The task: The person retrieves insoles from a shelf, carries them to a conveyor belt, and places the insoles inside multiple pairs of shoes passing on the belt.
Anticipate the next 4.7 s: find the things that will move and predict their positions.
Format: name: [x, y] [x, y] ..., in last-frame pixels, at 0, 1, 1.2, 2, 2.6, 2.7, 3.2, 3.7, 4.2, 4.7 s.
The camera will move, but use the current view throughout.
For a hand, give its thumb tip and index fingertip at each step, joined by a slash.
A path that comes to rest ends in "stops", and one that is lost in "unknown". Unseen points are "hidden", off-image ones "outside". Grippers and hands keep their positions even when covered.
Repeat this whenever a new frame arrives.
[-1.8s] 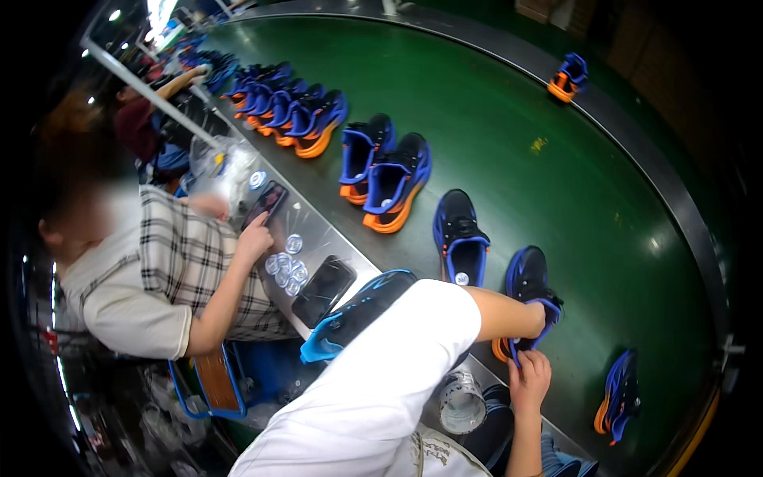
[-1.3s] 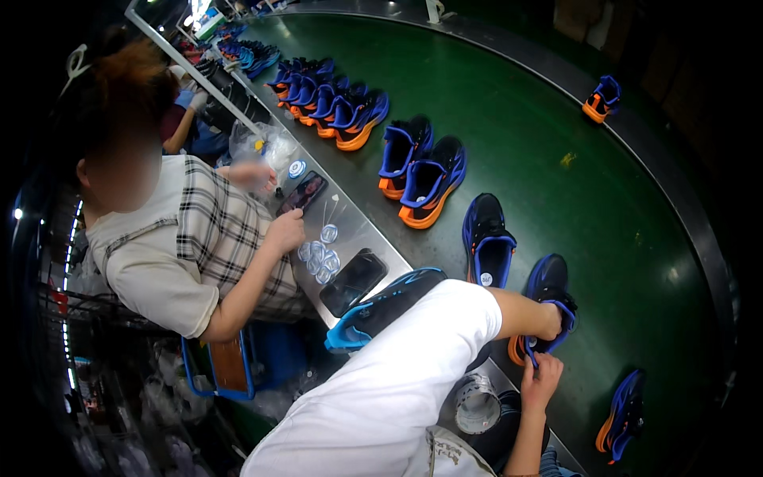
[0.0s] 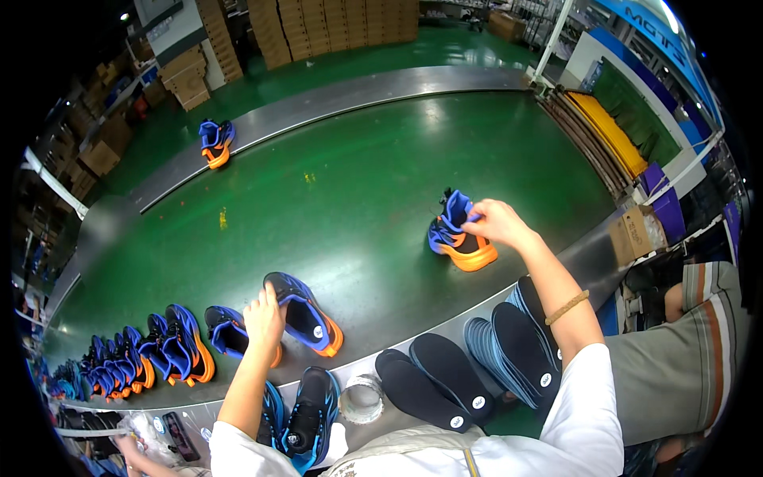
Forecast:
black, blue and orange sneaker: [304, 314] [250, 313] stops
black, blue and orange sneaker: [235, 334] [236, 340] [236, 341] [222, 351] stops
black, blue and orange sneaker: [460, 233] [347, 281] [347, 281] [347, 284] [346, 286] [344, 286] [337, 287] [337, 287] [336, 288] [334, 295]
black insole with blue underside: [420, 390] [420, 387] [423, 387] [357, 292] [354, 289] [353, 289] [356, 286] [357, 288] [355, 296] [350, 309]
left hand: [283, 302]/[266, 283] [232, 338]/[210, 325] [211, 330]/[203, 323] [334, 261]/[327, 259] [332, 264]/[328, 263] [333, 266]/[332, 266] [332, 271]/[332, 269] [332, 275]/[331, 267] [326, 272]/[321, 269] [333, 295]/[328, 287]
right hand: [469, 228]/[474, 221] [432, 422]/[435, 395] [435, 421]/[442, 396] [383, 309]/[386, 307] [373, 309]/[378, 304] [374, 305]/[376, 302] [365, 302]/[365, 298] [368, 313]/[371, 305] [370, 325]/[380, 320] [389, 348]/[382, 340]

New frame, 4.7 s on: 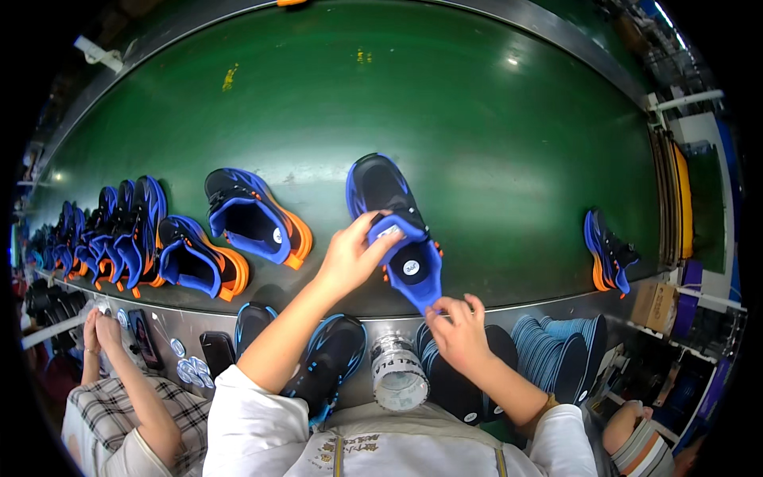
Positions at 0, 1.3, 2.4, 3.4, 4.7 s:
black, blue and orange sneaker: [395, 233] [385, 220] [357, 216] stops
black, blue and orange sneaker: [608, 252] [527, 233] [459, 230] [448, 227] [446, 236]
black insole with blue underside: [409, 260] hidden [365, 231] stops
black insole with blue underside: [498, 355] [498, 355] [493, 292] [465, 241] [459, 259]
left hand: [396, 236]/[389, 217] [397, 264]/[387, 256] [480, 207]/[465, 207] [462, 210]/[456, 206] [455, 231]/[464, 206]
right hand: [433, 326]/[430, 313] [528, 257]/[529, 248] [499, 289]/[498, 287] [460, 252]/[463, 246] [454, 300]/[461, 285]

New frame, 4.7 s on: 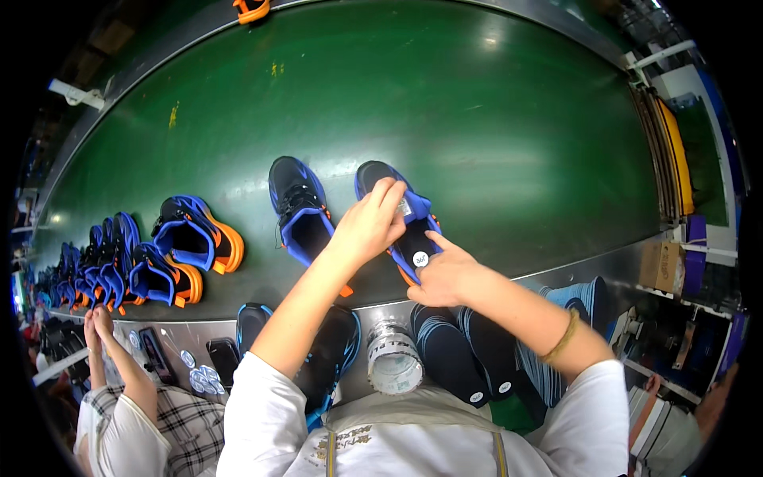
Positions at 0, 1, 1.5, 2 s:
black, blue and orange sneaker: [401, 222] [384, 222] [371, 226] [378, 214]
black insole with blue underside: [414, 244] [399, 229] [393, 223] [387, 217]
left hand: [399, 214]/[401, 185] [389, 209]/[388, 191] [416, 221]/[409, 220] [380, 171]/[377, 167]
right hand: [416, 290]/[426, 272] [384, 289]/[393, 250] [429, 342]/[432, 311] [429, 348]/[442, 320]

